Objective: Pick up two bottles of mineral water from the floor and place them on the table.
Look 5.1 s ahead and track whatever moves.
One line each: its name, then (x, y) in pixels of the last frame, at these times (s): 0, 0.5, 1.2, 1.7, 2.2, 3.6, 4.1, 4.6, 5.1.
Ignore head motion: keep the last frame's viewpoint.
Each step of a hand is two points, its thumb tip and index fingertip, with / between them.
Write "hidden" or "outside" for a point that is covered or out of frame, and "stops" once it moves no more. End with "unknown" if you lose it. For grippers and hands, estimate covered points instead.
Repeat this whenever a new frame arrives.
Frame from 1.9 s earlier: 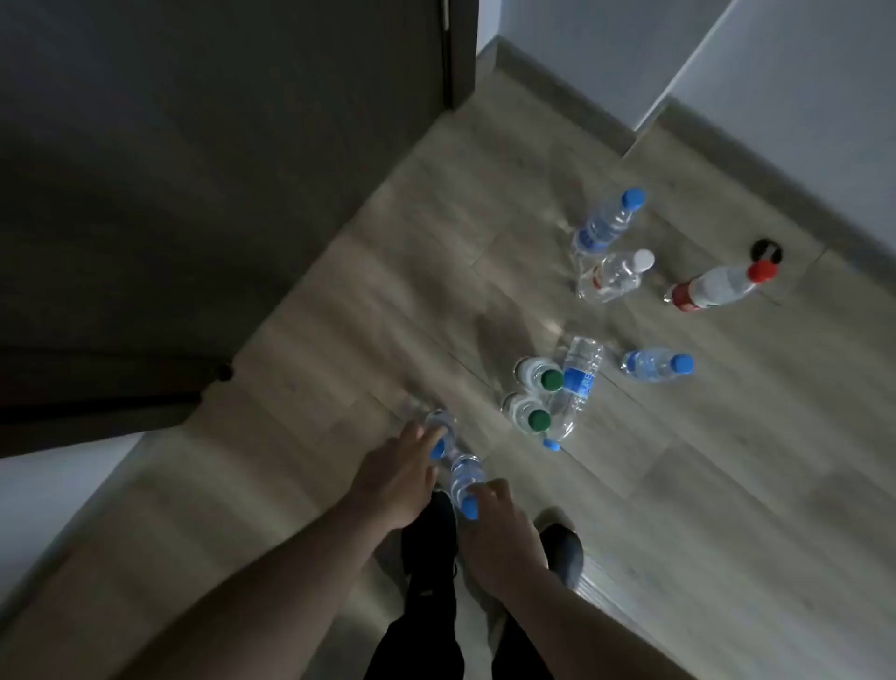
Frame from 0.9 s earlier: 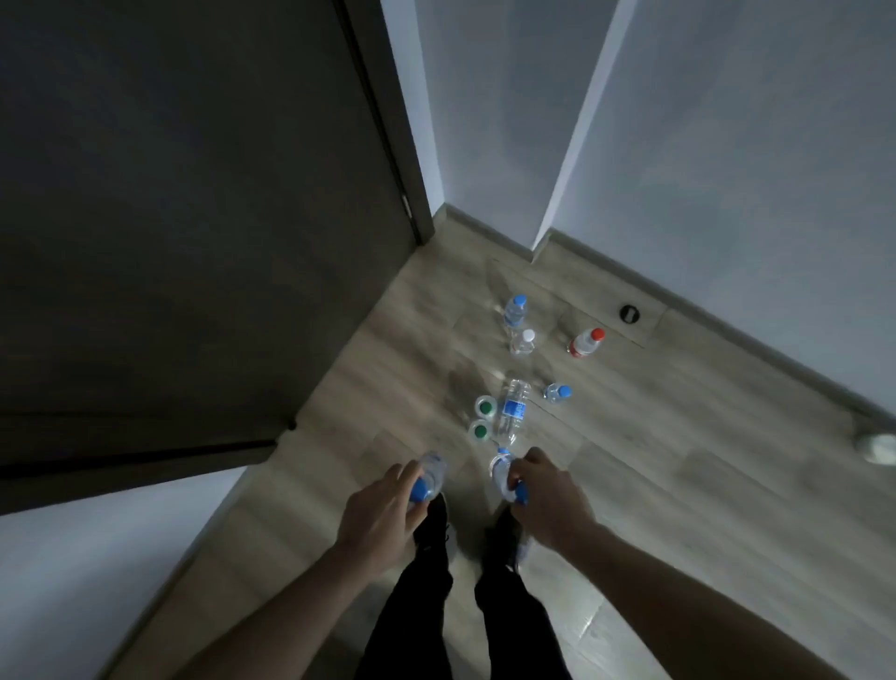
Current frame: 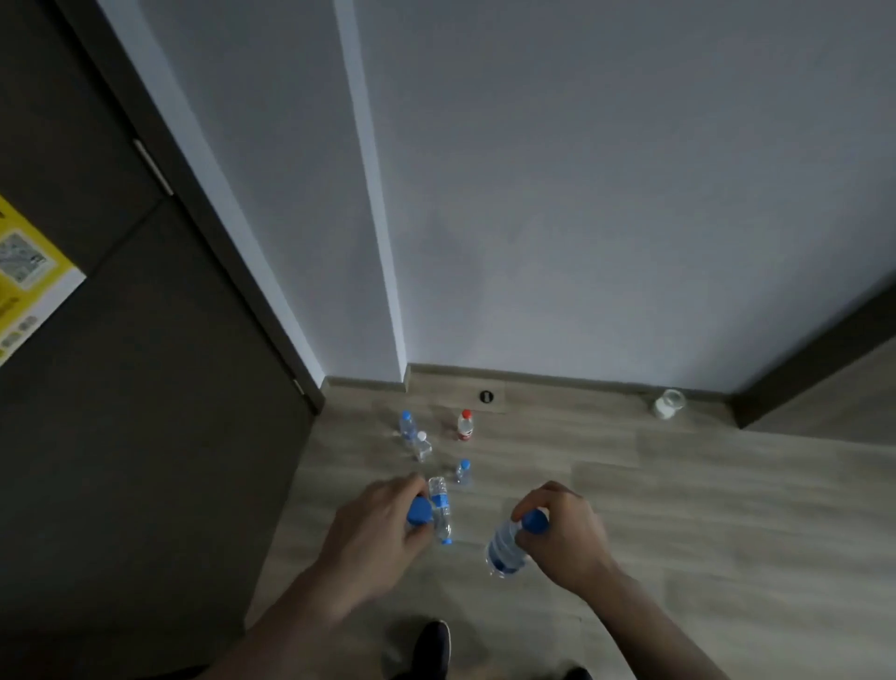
blue-capped water bottle: (420, 513) (681, 524) outside outside outside outside outside outside outside
blue-capped water bottle: (512, 545) (740, 574) outside outside outside outside outside outside outside
left hand: (428, 522)/(416, 509) (759, 541)/(740, 526) outside outside outside outside outside outside outside
right hand: (523, 535)/(512, 527) (847, 602)/(831, 584) outside outside outside outside outside outside outside

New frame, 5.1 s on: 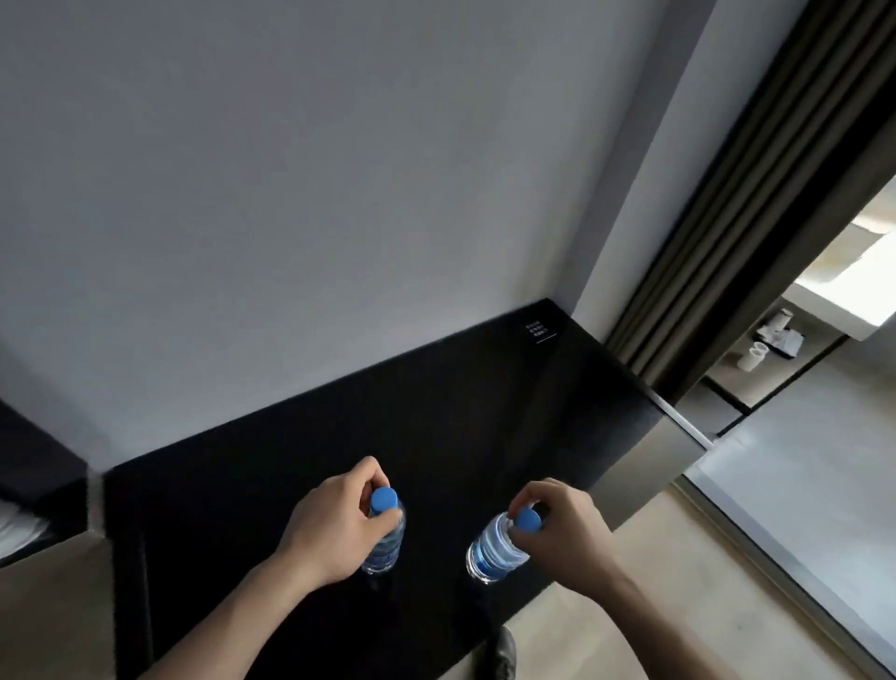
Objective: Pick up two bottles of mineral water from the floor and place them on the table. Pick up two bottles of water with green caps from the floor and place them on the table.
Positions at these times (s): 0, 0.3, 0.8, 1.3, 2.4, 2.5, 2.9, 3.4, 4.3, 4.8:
blue-capped water bottle: (384, 533) (428, 493) (466, 470) (468, 445) (540, 352) (542, 352) (534, 356) (534, 356) hidden hidden
blue-capped water bottle: (501, 547) (525, 498) (552, 465) (549, 460) (561, 351) (561, 352) (567, 336) (567, 336) hidden hidden
left hand: (401, 511)/(381, 500) (450, 465)/(434, 459) (487, 440)/(474, 432) (492, 411)/(481, 402) (564, 316)/(555, 312) (569, 318)/(556, 313) (561, 329)/(542, 315) (436, 482)/(402, 451) outside unknown
right hand: (514, 532)/(510, 525) (554, 466)/(547, 461) (604, 438)/(581, 440) (569, 410)/(569, 409) (589, 302)/(585, 301) (593, 304)/(586, 300) (586, 313)/(571, 298) (473, 434)/(440, 404) outside unknown

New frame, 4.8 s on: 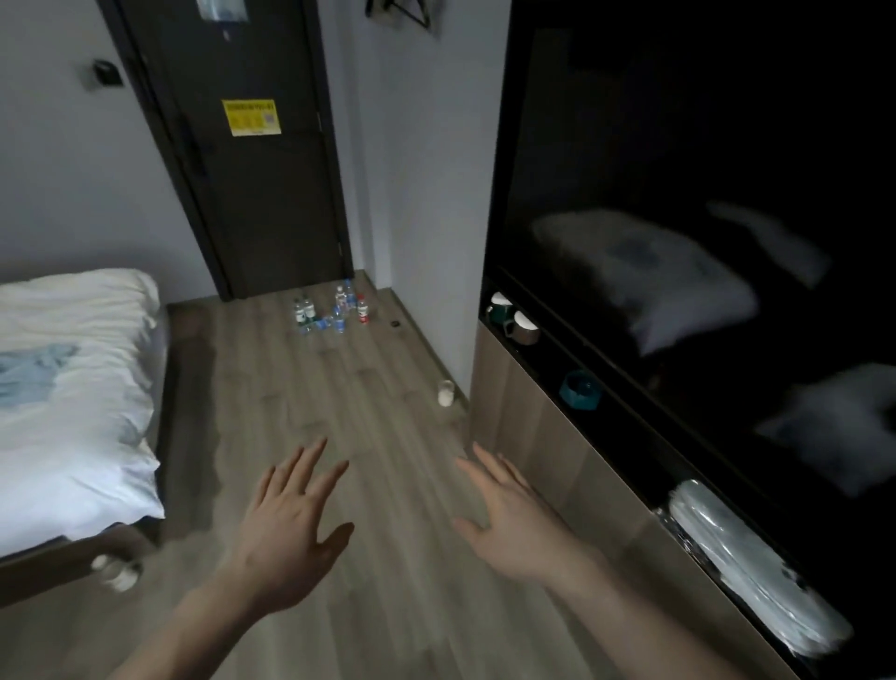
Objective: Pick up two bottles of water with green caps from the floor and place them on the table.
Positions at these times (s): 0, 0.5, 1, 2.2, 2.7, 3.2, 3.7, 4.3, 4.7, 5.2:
left hand: (352, 521)/(342, 456) (302, 358)/(295, 322) (251, 269)/(247, 263) (225, 213)/(224, 203) (225, 199)/(225, 192) (247, 197)/(253, 195) (266, 204)/(272, 205) (288, 246)/(295, 250) (300, 279)/(307, 282) (304, 290)/(306, 290)
right hand: (457, 511)/(457, 448) (379, 357)/(385, 323) (312, 269)/(314, 246) (271, 206)/(277, 196) (264, 199)/(271, 191) (276, 198)/(287, 195) (292, 206)/(303, 205) (294, 249)/(301, 254) (293, 283)/(298, 287) (294, 295)/(299, 295)

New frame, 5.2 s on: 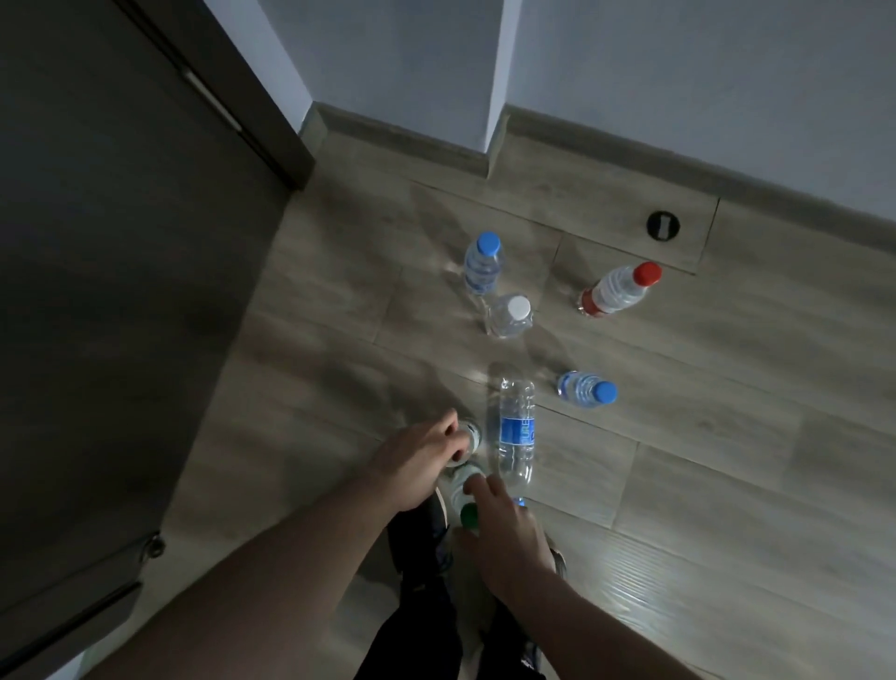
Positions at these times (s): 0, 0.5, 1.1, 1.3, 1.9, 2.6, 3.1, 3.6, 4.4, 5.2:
green-capped water bottle: (463, 442) (352, 496) hidden hidden hidden hidden hidden hidden hidden hidden
green-capped water bottle: (468, 498) (518, 560) hidden hidden hidden hidden hidden hidden hidden hidden
left hand: (437, 457)/(456, 457) (344, 567)/(343, 542) unknown
right hand: (460, 527)/(466, 497) (521, 622)/(522, 620) unknown

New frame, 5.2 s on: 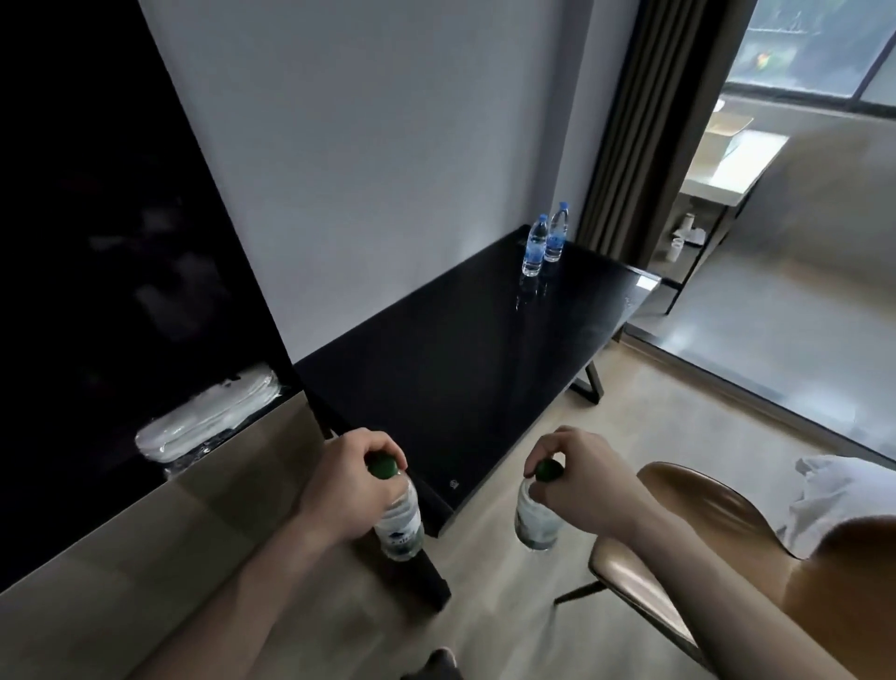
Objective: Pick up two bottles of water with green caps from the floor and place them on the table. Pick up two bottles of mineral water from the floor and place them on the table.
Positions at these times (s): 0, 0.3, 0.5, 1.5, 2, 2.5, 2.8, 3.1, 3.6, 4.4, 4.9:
green-capped water bottle: (396, 512) (457, 409) (480, 349) (530, 254) (542, 247) (551, 226) (560, 222) (566, 224) (562, 223) (564, 211) hidden
green-capped water bottle: (540, 509) (559, 416) (562, 367) (569, 256) (574, 241) (574, 220) (574, 215) (578, 216) (575, 216) (584, 201) hidden
left hand: (399, 485)/(402, 477) (458, 401)/(460, 388) (480, 353)/(480, 343) (515, 277)/(516, 268) (531, 262)/(532, 257) (538, 240)/(537, 237) (545, 234)/(545, 232) (551, 237)/(550, 233) (547, 234)/(541, 233) (532, 281)/(510, 272) (499, 362)/(471, 353)
right hand: (534, 488)/(526, 481) (561, 400)/(554, 394) (567, 361)/(558, 356) (566, 261)/(560, 261) (575, 243)/(572, 241) (571, 227)/(568, 226) (567, 221)/(564, 222) (567, 225)/(565, 223) (563, 224)/(557, 225) (544, 246)/(523, 244) (508, 305)/(474, 306)

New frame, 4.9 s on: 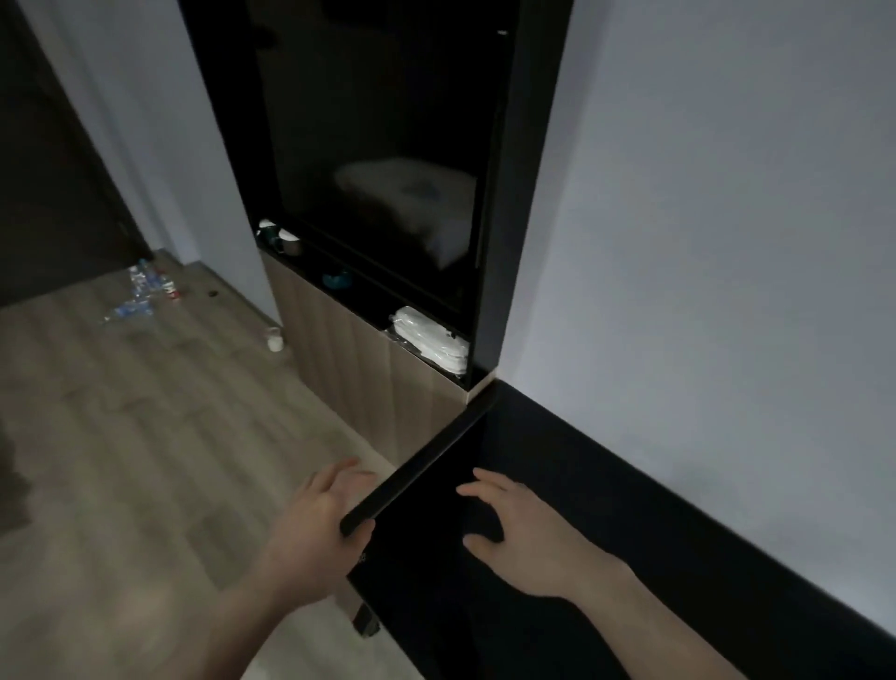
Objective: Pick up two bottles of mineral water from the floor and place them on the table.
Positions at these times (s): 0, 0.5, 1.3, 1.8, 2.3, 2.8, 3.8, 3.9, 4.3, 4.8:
left hand: (365, 521)/(374, 477) (184, 488)/(181, 446) outside outside outside outside outside outside outside/(3, 177) (34, 217)/(40, 221)
right hand: (459, 532)/(452, 477) (285, 449)/(274, 415) (77, 316)/(87, 291) (47, 244)/(59, 228) outside/(5, 197) outside outside/(10, 164) outside/(14, 164) (34, 173)/(49, 173) (77, 208)/(88, 209)

